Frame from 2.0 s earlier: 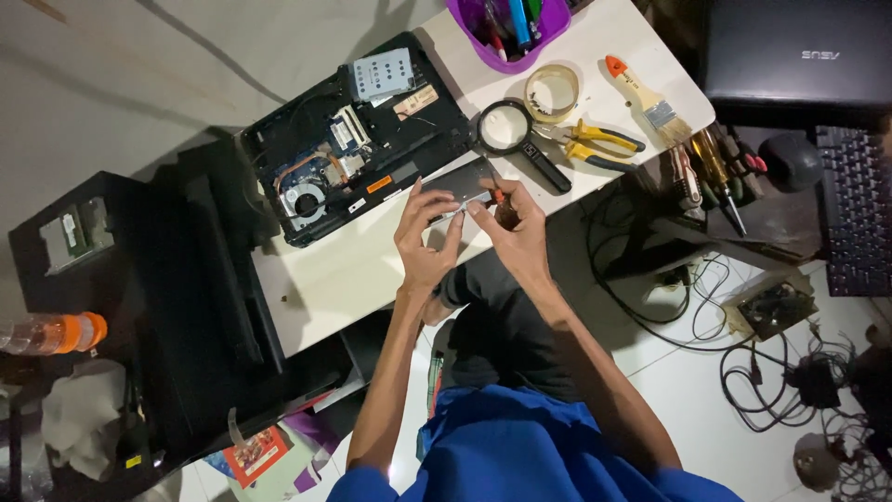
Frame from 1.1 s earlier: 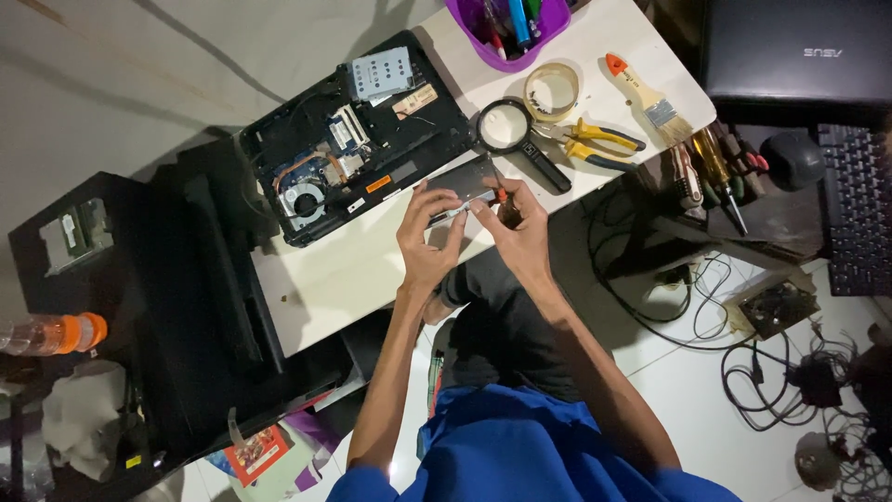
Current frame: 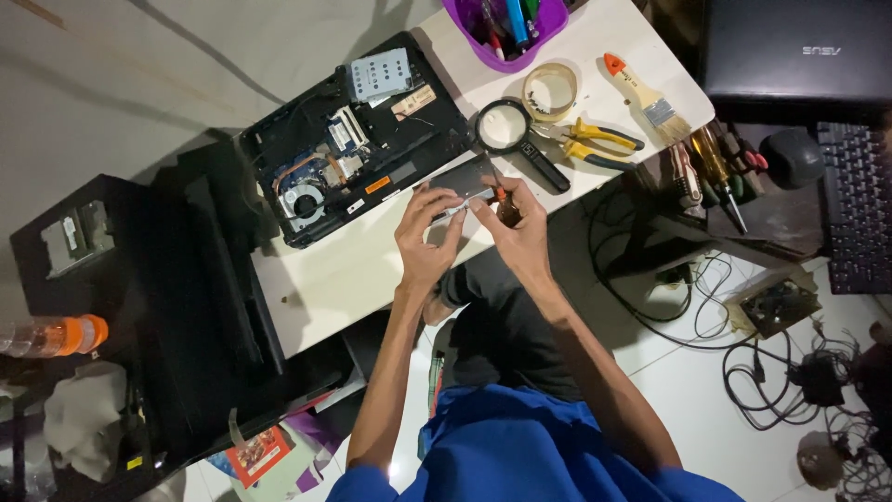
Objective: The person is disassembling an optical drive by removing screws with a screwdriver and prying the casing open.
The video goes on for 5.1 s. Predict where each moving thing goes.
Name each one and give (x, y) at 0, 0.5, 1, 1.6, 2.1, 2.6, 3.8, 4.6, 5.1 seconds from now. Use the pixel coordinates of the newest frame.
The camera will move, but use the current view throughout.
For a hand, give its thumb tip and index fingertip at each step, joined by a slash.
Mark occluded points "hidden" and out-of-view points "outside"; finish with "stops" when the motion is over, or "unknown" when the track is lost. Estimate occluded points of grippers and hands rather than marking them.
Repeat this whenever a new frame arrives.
small screwdriver: (502, 197) (502, 195) (502, 195) (503, 196) (501, 194) (512, 202) (511, 232) stops
left hand: (463, 205)/(462, 199) (462, 206)/(462, 200) (462, 207)/(461, 199) (465, 209)/(463, 198) (464, 209)/(463, 199) (465, 206)/(463, 198) (471, 208)/(468, 199) (476, 210)/(472, 198) (483, 216)/(481, 203)
right hand: (470, 203)/(484, 181) (469, 202)/(483, 181) (472, 203)/(486, 181) (473, 202)/(486, 181) (472, 202)/(486, 181) (500, 205)/(500, 186) (509, 236)/(503, 226) (505, 242)/(494, 228) (507, 240)/(516, 231)

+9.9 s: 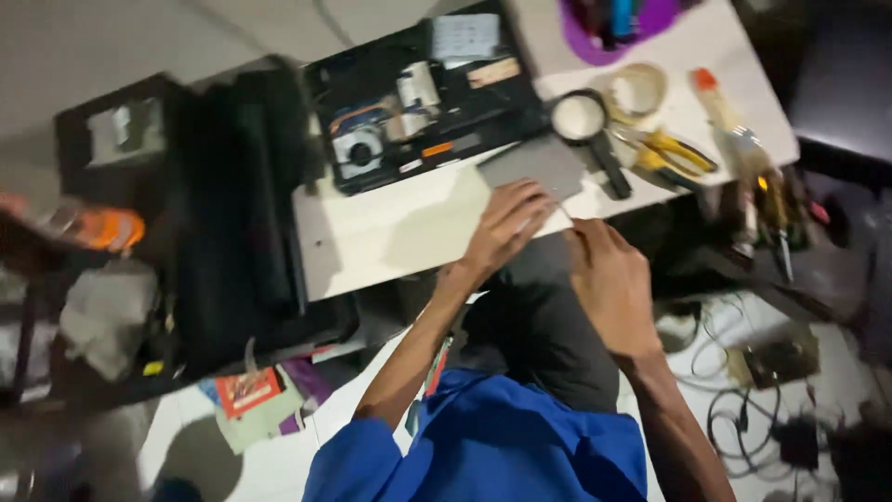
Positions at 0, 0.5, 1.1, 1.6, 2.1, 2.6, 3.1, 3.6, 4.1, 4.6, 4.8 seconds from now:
small screwdriver: (573, 222) (572, 219) (568, 221) (570, 223) (703, 137) (680, 109) (700, 110) (618, 227) (613, 244) (609, 252) (609, 253)
left hand: (548, 209)/(551, 195) (546, 205)/(549, 194) (546, 206)/(551, 193) (549, 207)/(554, 195) (544, 200)/(546, 185) (532, 189)/(526, 171) (531, 186)/(522, 171) (550, 219)/(545, 207) (543, 226)/(543, 208) stops
right hand: (569, 237)/(570, 226) (568, 243)/(567, 225) (571, 235)/(566, 220) (571, 235)/(563, 222) (684, 139)/(679, 136) (666, 113)/(670, 107) (676, 107)/(680, 101) (597, 222)/(596, 218) (594, 235)/(592, 233) (592, 242)/(591, 240) (590, 242)/(589, 240)

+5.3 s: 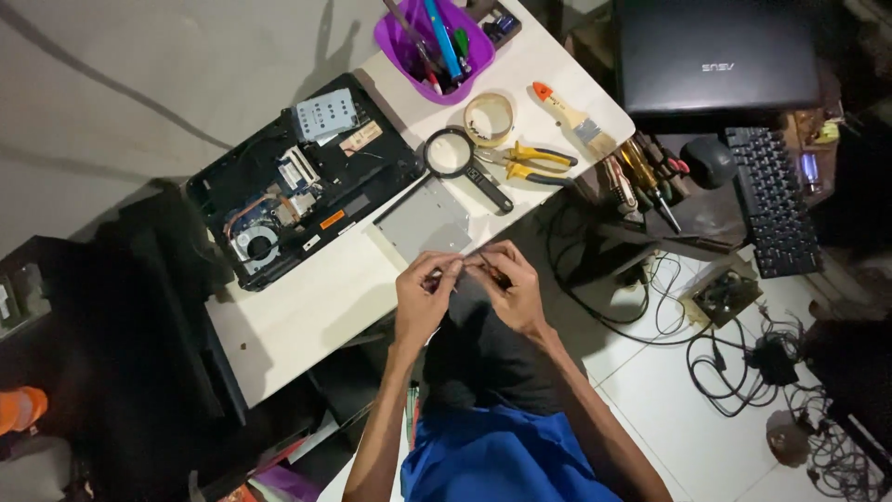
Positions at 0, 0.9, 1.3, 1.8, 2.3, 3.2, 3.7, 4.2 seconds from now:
small screwdriver: (491, 269) (522, 201) (539, 190) (511, 144) (536, 119) (522, 129) (508, 135) (497, 145)
left hand: (459, 263)/(464, 260) (397, 258)/(398, 256) (376, 254)/(377, 256) stops
right hand: (467, 270)/(467, 266) (498, 197)/(507, 182) (520, 200)/(534, 167) (501, 153)/(502, 143) (518, 126)/(522, 120) (499, 147)/(504, 142) (496, 155)/(501, 154) (491, 162)/(501, 159)

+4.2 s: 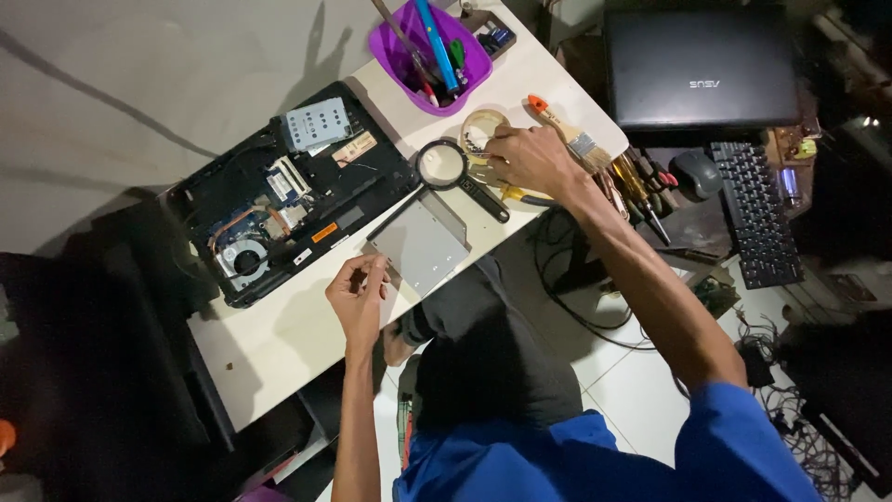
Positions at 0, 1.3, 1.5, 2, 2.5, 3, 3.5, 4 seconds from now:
small screwdriver: (496, 146) (493, 180) (474, 228) (487, 245) (481, 244) (484, 246) (483, 247) (478, 255)
left hand: (381, 259)/(383, 261) (394, 234)/(397, 233) (418, 216)/(421, 215) (425, 221)/(428, 220) (433, 223)/(435, 222) (434, 247)/(426, 227) (441, 274)/(438, 249) (441, 274)/(438, 256)
right hand: (490, 163)/(500, 160) (498, 194)/(476, 167) (474, 234)/(455, 219) (476, 244)/(462, 231) (477, 247)/(463, 233) (475, 249)/(465, 233) (471, 253)/(469, 241) (464, 264)/(468, 247)

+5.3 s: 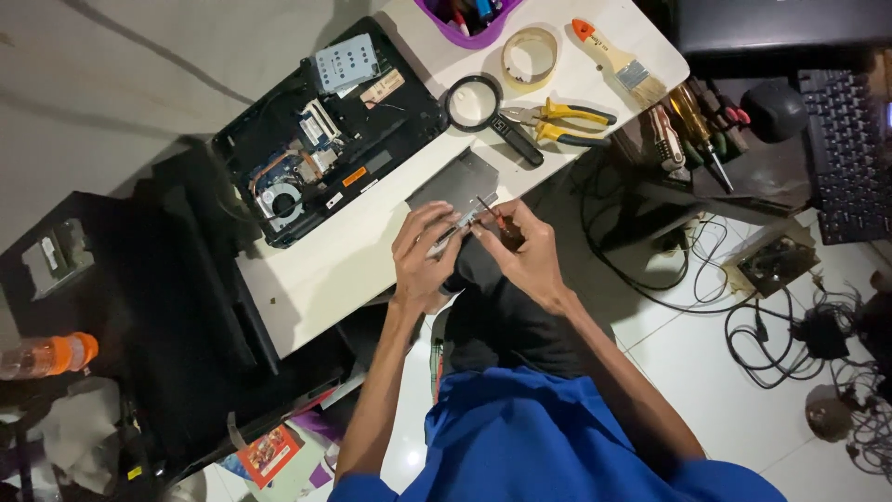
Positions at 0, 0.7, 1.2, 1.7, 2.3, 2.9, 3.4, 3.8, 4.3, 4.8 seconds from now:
small screwdriver: (500, 220) (507, 243) (505, 241) (507, 237) (483, 211) (487, 208) (486, 211) (516, 229) (504, 230) (501, 228)
left hand: (464, 224)/(459, 215) (458, 207)/(454, 199) (456, 206)/(454, 197) (458, 204)/(453, 196) (458, 204)/(452, 200) (462, 206)/(456, 198) (458, 203)/(449, 198) (455, 199)/(449, 194) (462, 201)/(455, 195) (466, 201)/(463, 193)
right hand: (474, 231)/(486, 224) (502, 247)/(491, 230) (503, 244)/(492, 230) (503, 240)/(494, 225) (464, 206)/(466, 200) (467, 210)/(470, 200) (466, 210)/(466, 197) (503, 232)/(500, 215) (503, 232)/(497, 224) (498, 237)/(493, 226)

